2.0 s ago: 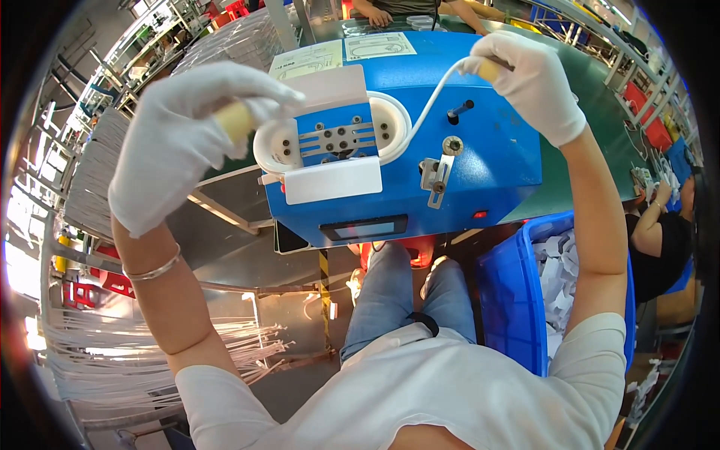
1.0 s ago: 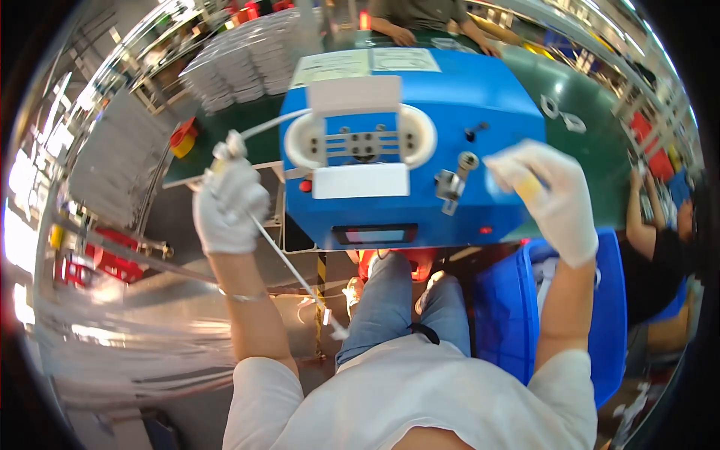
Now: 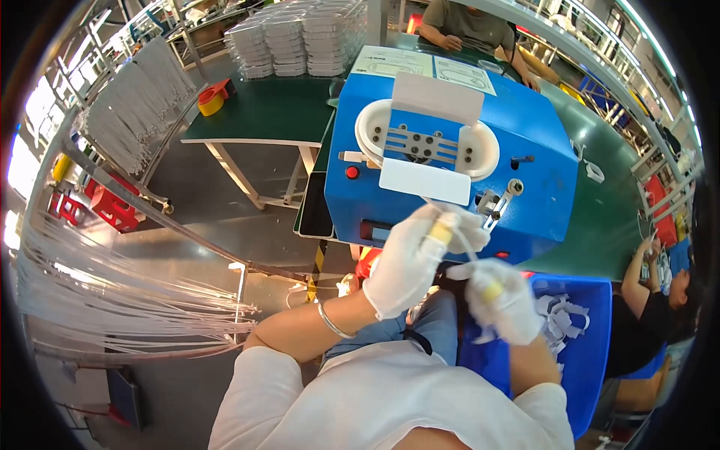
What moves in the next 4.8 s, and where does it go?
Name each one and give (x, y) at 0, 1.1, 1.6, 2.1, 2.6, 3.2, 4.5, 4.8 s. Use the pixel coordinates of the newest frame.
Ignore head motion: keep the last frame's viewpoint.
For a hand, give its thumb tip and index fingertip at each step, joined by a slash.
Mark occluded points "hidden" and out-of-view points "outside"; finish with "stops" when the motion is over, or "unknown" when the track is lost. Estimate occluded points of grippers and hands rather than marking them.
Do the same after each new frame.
white cable: (461, 236) (478, 166) (419, 110) (436, 113) (421, 106) (425, 108) (370, 95) (565, 169)
white paper cable sleeve: (429, 146) (429, 146) (419, 145) (430, 146) (426, 145) (428, 146) (420, 145) (490, 95)
left hand: (457, 219)/(473, 220) (357, 94)/(370, 90) (372, 114)/(388, 91) (405, 100)/(417, 80) (405, 108)/(406, 83) (404, 107)/(404, 91) (376, 185)/(404, 183) (440, 330)/(413, 148)
right hand: (477, 274)/(461, 279) (482, 102)/(478, 88) (461, 131)/(454, 111) (450, 81)/(431, 87) (455, 108)/(441, 96) (460, 122)/(453, 116) (450, 138)/(437, 111) (579, 116)/(565, 114)

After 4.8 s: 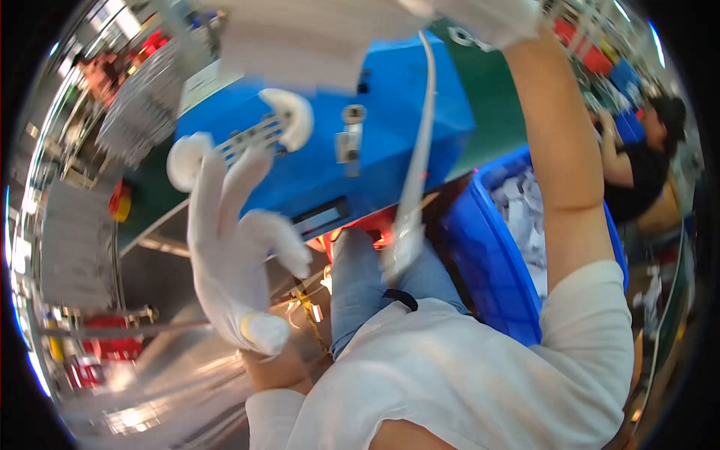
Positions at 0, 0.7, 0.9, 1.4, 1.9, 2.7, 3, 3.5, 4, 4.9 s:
white cable: (428, 56) (489, 105) (489, 105) (489, 105) (489, 105) (489, 105) hidden hidden hidden hidden
white paper cable sleeve: (304, 39) (482, 91) (482, 91) (482, 91) (482, 91) (482, 91) hidden hidden hidden hidden
white paper cable sleeve: hidden hidden (515, 217) (495, 226) (291, 159) (240, 138) (248, 135) (239, 139) stops
white cable: hidden hidden hidden hidden hidden hidden hidden hidden (100, 417) (268, 282)
left hand: (289, 341)/(227, 154) (345, 254)/(313, 207) (355, 243)/(325, 199) (452, 199)/(481, 168) (230, 171)/(225, 130) (232, 192)/(245, 182) (264, 190)/(277, 187) (100, 396)/(101, 409) (95, 413)/(103, 421) (390, 281)/(373, 244)
right hand: outside/(377, 2) (511, 217)/(513, 213) (506, 238)/(510, 230) (499, 200)/(497, 193) (380, 52)/(363, 61) (273, 78)/(271, 59) (264, 78)/(262, 66) (335, 75)/(300, 51) (342, 108)/(311, 91) (299, 269)/(312, 272)

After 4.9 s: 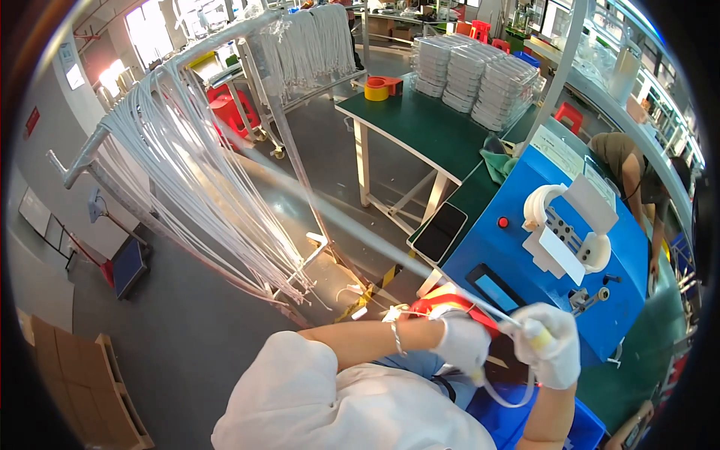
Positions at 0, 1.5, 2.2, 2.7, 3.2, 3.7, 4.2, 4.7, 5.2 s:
white cable: (450, 287) (533, 356) (541, 381) (553, 387) (565, 424) (569, 387) (606, 318) (569, 267) (584, 263)
left hand: (480, 376)/(497, 348) (526, 199)/(523, 199) (524, 211)/(519, 196) (437, 246)/(442, 247) (472, 369)/(476, 372) (453, 376)/(459, 373) (463, 389)/(471, 388) (560, 290)/(576, 290) (558, 165)/(570, 172)
right hand: (525, 320)/(508, 325) (593, 389)/(588, 388) (661, 337)/(654, 340) (656, 334)/(651, 338) (638, 358)/(633, 363) (623, 339)/(618, 347) (625, 336)/(618, 347) (637, 281)/(638, 281) (622, 197)/(627, 183)

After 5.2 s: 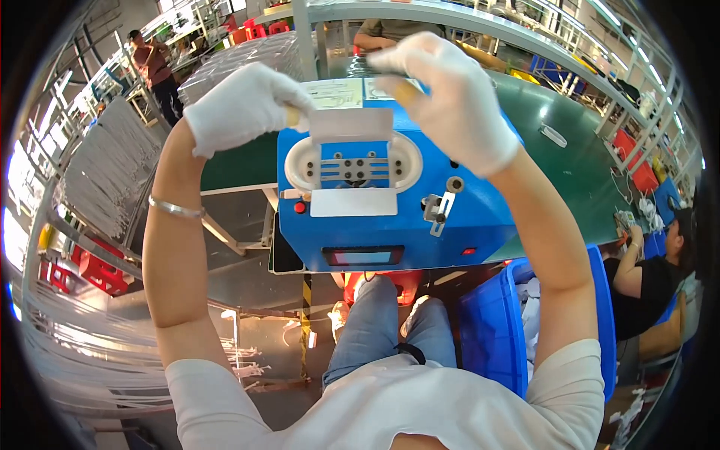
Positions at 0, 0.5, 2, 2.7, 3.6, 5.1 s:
white paper cable sleeve: (353, 166) (355, 168) (373, 163) (361, 163) (519, 191) hidden
white cable: (416, 166) (415, 181) (427, 172) (310, 128) (520, 207) hidden
left hand: (294, 124)/(314, 116) (322, 144)/(324, 133) (313, 138)/(306, 120) (338, 210)/(359, 188) (376, 288)/(362, 247) (395, 307)/(395, 298)
right hand: (381, 89)/(376, 72) (376, 142)/(378, 127) (344, 134)/(361, 135) (384, 153)/(366, 138) (551, 253)/(553, 250) (449, 325)/(443, 325)

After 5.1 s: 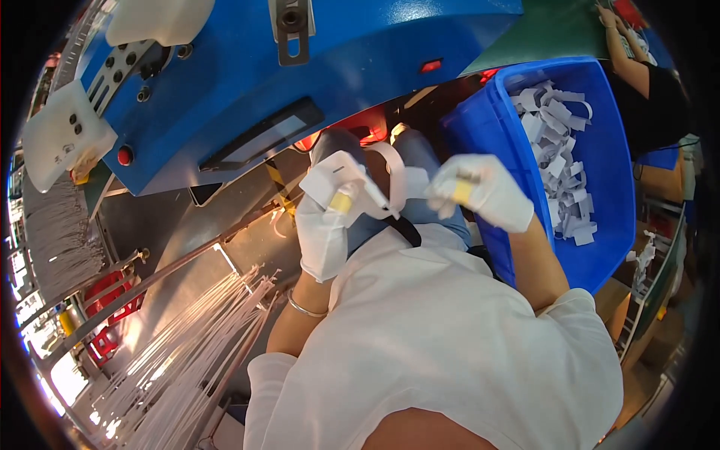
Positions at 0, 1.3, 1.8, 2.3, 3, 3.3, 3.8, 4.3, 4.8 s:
white paper cable sleeve: (369, 182) (375, 201) (375, 194) (365, 166) (178, 327) hidden (47, 112) (82, 73) (71, 95)
left hand: (348, 185)/(345, 168) (358, 204)/(356, 199) (364, 200)/(358, 193) (361, 202)/(367, 189) (173, 256)/(136, 224) unknown
right hand: (437, 189)/(429, 187) (394, 180)/(405, 179) (394, 186)/(391, 180) (407, 156)/(411, 136) (404, 157)/(403, 74) unknown

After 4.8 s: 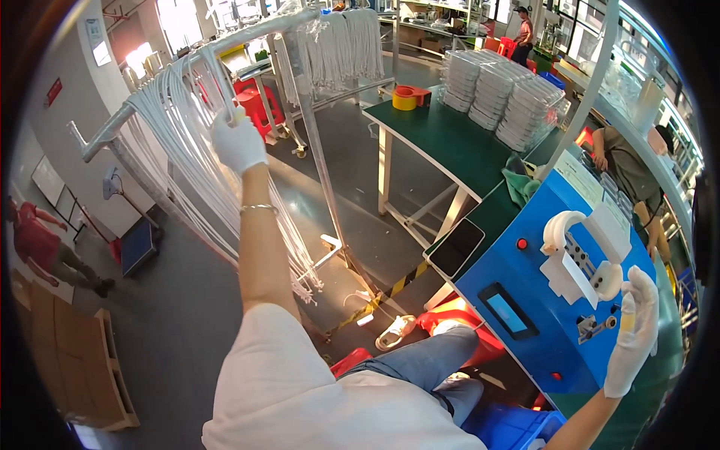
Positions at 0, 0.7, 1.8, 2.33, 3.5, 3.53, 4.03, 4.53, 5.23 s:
white cable: (231, 107) (426, 290) (518, 358) (542, 368) (563, 400) (562, 401) (576, 432) (565, 399) (606, 335)
left hand: (241, 112)/(224, 109) (483, 387)/(483, 387) (551, 369)/(535, 376) (538, 221)/(533, 227) (490, 235)/(488, 204) (486, 236)/(485, 206) (490, 364)/(500, 359) (468, 391)/(471, 389) (488, 407)/(503, 403)
right hand: (631, 296)/(634, 274) (473, 332)/(457, 284) (555, 394)/(564, 372) (594, 407)/(590, 411) (651, 357)/(647, 363) (651, 360)/(646, 366) (636, 389)/(631, 394) (611, 366)/(605, 373) (613, 354)/(602, 363)

